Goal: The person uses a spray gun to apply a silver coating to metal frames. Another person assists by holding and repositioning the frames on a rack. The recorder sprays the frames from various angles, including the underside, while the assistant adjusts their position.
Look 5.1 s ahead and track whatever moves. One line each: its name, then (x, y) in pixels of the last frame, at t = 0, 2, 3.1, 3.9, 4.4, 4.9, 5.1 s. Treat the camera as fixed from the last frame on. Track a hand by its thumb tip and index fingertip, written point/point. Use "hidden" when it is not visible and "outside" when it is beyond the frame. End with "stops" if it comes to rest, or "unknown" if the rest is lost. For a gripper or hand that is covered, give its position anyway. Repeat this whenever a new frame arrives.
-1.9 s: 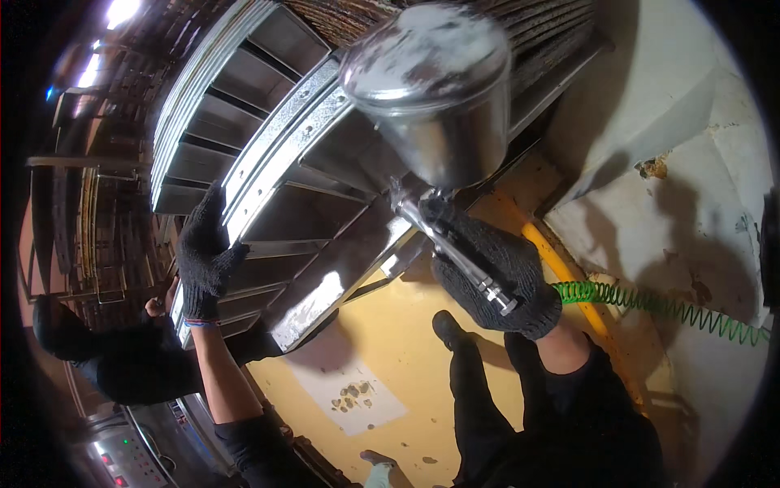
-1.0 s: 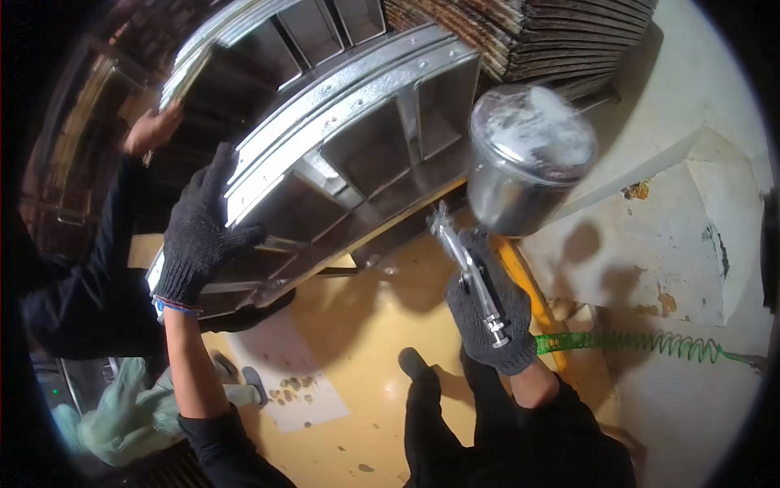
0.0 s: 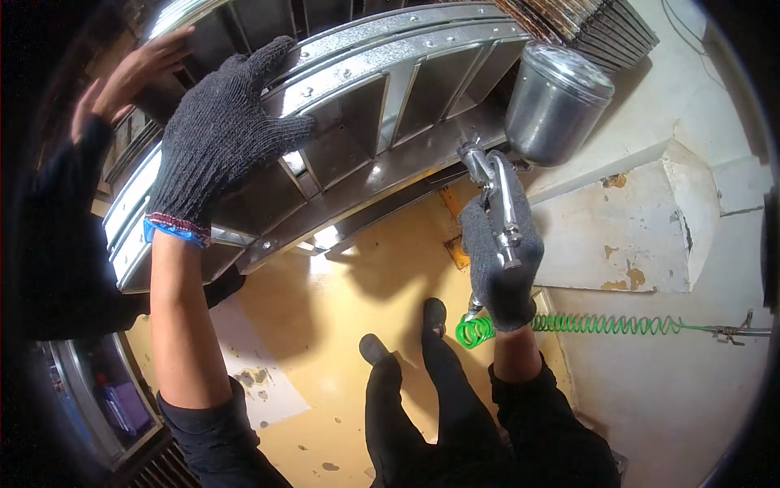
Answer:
metal spray gun with cup: (524, 152) (505, 128) (506, 163) (476, 166) (453, 169) (432, 180) (430, 186)
silver five-compartment loaf pan frame: (335, 134) (355, 105) (365, 107) (294, 159) (274, 170) (300, 155) (322, 143)
left hand: (301, 123)/(280, 46) (276, 130)/(257, 58) (269, 139)/(262, 61) (307, 87)/(299, 57) (325, 58)/(278, 80) (317, 70)/(277, 72) (319, 70)/(279, 57)
right hand: (473, 215)/(489, 175) (533, 188)/(496, 168) (497, 224)/(501, 179) (412, 244)/(410, 213) (385, 246)/(388, 224) (387, 254)/(393, 220) (391, 254)/(402, 202)

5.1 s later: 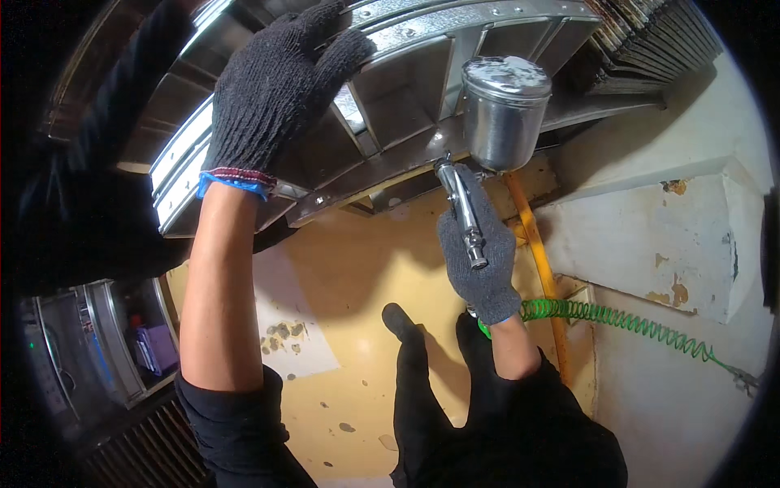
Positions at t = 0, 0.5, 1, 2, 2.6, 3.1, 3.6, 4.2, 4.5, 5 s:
metal spray gun with cup: (487, 159) (463, 168) (453, 160) (502, 146) (480, 194) (466, 186) (424, 193) (417, 194) (403, 198) (386, 208)
silver five-compartment loaf pan frame: (378, 104) (397, 102) (389, 87) (384, 80) (375, 94) (322, 131) (302, 145) (290, 158) (297, 150) (380, 99)
left hand: (375, 31)/(333, 18) (355, 48)/(327, 15) (335, 52)/(311, 21) (336, 53)/(311, 26) (313, 38)/(303, 13) (263, 103)/(239, 89) (270, 79)/(233, 133) (254, 79)/(222, 144) (258, 95)/(223, 130) (241, 100)/(232, 78)
right hand: (441, 223)/(458, 171) (443, 233)/(451, 182) (450, 237)/(437, 197) (484, 228)/(478, 176) (458, 261)/(466, 212) (380, 274)/(387, 252) (366, 267)/(370, 249) (367, 272)/(367, 261) (367, 276)/(366, 246) (370, 279)/(368, 231)

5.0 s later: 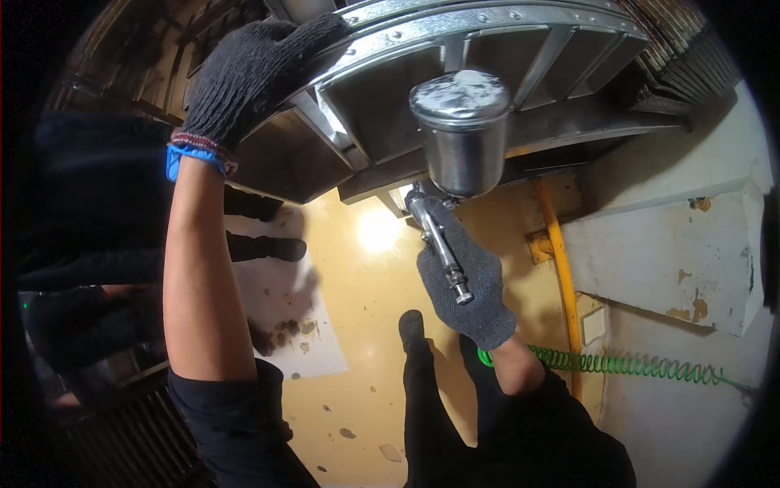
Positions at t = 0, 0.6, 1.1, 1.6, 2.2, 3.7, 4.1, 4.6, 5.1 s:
metal spray gun with cup: (453, 183) (436, 173) (454, 145) (470, 178) (390, 244) (368, 222) (368, 218) (362, 219) (356, 202)
silver five-compartment loaf pan frame: (451, 79) (434, 62) (365, 86) (416, 73) (424, 76) (388, 80) (405, 83) (397, 78) (404, 66)
left hand: (311, 54)/(300, 35) (295, 65)/(303, 48) (294, 73)/(297, 59) (300, 71)/(303, 51) (260, 79)/(287, 52) (246, 82)/(245, 73) (247, 87)/(245, 71) (228, 97)/(230, 68) (235, 101)/(239, 74)
right hand: (427, 259)/(433, 204) (420, 265)/(418, 206) (447, 257)/(420, 191) (440, 261)/(445, 204) (359, 310)/(356, 284) (337, 283)/(337, 242) (348, 288)/(345, 246) (351, 296)/(343, 247) (345, 298)/(328, 242)

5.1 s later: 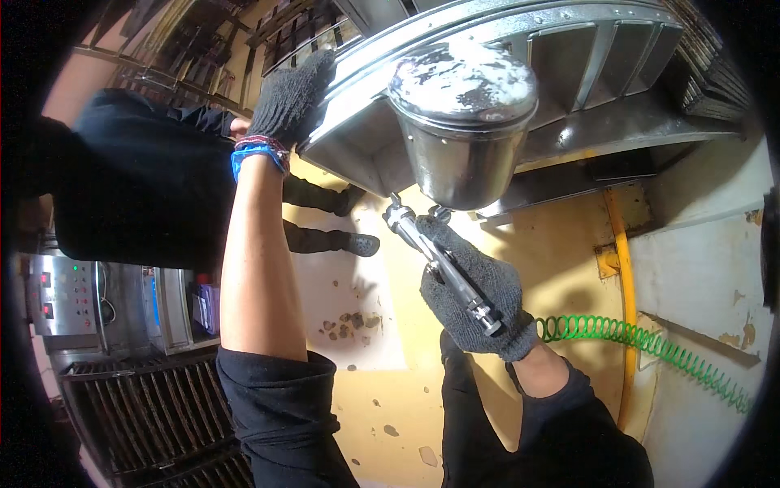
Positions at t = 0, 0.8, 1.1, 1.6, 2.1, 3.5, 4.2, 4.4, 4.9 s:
metal spray gun with cup: (453, 195) (480, 225) (478, 245) (668, 353) hidden hidden (660, 36) (656, 24) outside
silver five-compartment loaf pan frame: (487, 67) (489, 76) (479, 82) (521, 85) outside stops
silver five-compartment loaf pan frame: outside outside outside outside outside (497, 106) (487, 103) (488, 97) (487, 79)
left hand: (324, 90)/(326, 64) (323, 86)/(326, 63) (315, 88)/(323, 62) (355, 35)/(328, 54) outside (522, 41)/(523, 45) (369, 99)/(332, 104) (370, 100)/(328, 101) (356, 100)/(326, 87)
right hand: (434, 288)/(422, 232) (443, 308)/(448, 254) (453, 323)/(457, 271) (613, 419)/(635, 380) (747, 285)/(760, 255) (702, 70)/(692, 46) (663, 73)/(652, 52) (653, 57)/(648, 32) (600, 33)/(590, 13)

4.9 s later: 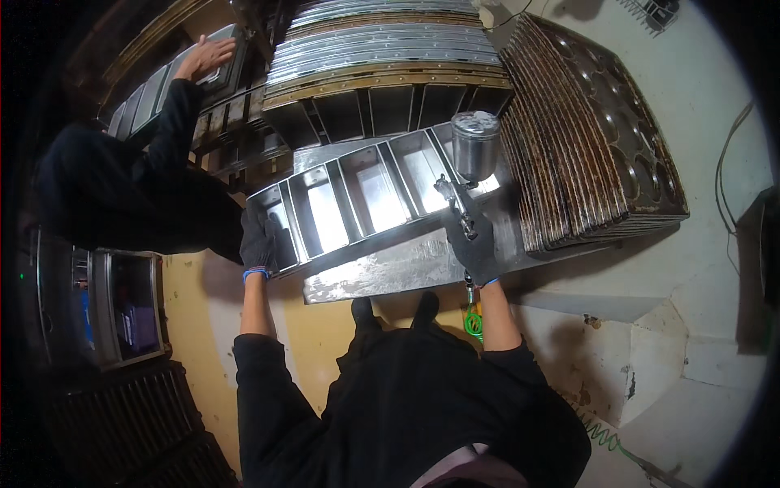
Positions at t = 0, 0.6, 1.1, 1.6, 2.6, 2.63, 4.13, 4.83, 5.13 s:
metal spray gun with cup: (469, 173) (422, 184) (415, 198) (364, 200) (306, 202) (309, 200) (558, 262) (544, 269) (542, 271)
silver five-compartment loaf pan frame: (372, 195) (383, 196) (390, 198) (398, 196) (399, 196) (400, 195) (419, 222) (411, 230) (413, 231)
left hand: (268, 219)/(248, 201) (269, 204)/(253, 193) (281, 208)/(264, 188) (290, 201)/(276, 186) (299, 206)/(286, 185) (294, 205)/(283, 186) (312, 254)/(327, 216) (292, 251)/(318, 216) (287, 249)/(311, 214)
right hand: (447, 216)/(452, 190) (402, 231)/(409, 204) (387, 237)/(397, 212) (345, 241)/(353, 214) (299, 245)/(305, 218) (299, 245)/(304, 219) (527, 293)/(531, 270) (500, 291)/(521, 272) (502, 290)/(520, 273)

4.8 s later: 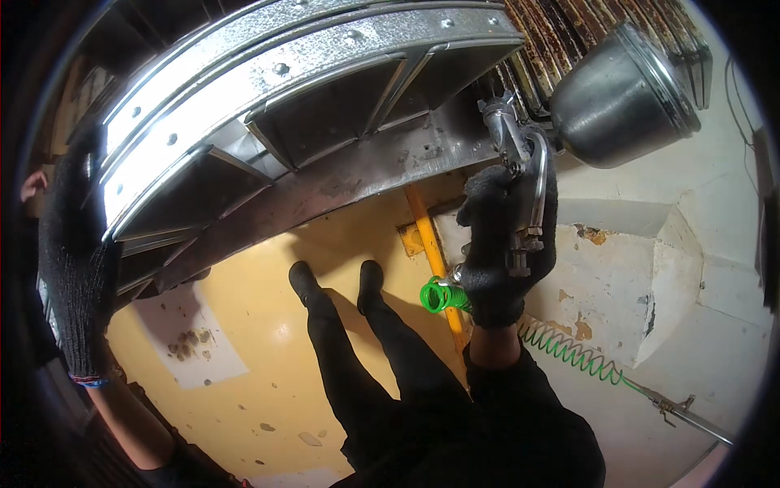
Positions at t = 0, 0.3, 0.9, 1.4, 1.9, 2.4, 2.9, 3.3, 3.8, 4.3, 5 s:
metal spray gun with cup: (567, 146) (560, 152) (529, 150) (502, 155) (468, 166) (444, 172) (452, 169) (479, 159) (512, 145) (504, 174) (517, 174)
silver five-compartment loaf pan frame: (292, 122) (298, 124) (283, 123) (295, 114) (278, 116) (250, 99) (247, 107) (247, 105) (245, 102) (245, 99) (237, 104)
left hand: (93, 219)/(97, 138) (87, 218)/(92, 141) (92, 211)/(84, 140) (126, 221)/(90, 129) (118, 221)/(87, 124) (100, 203)/(79, 116) (100, 209)/(79, 117) (100, 202)/(81, 118) (107, 200)/(84, 117) (107, 196)/(84, 115) (99, 193)/(81, 116)
right hand: (480, 198)/(515, 156) (481, 195)/(513, 158) (455, 207)/(479, 173) (441, 215)/(455, 170) (418, 232)/(436, 185) (419, 243)/(427, 198) (436, 251)/(438, 205) (455, 253)/(469, 198) (476, 240)/(508, 181) (473, 255)/(502, 208) (514, 257)/(497, 215)

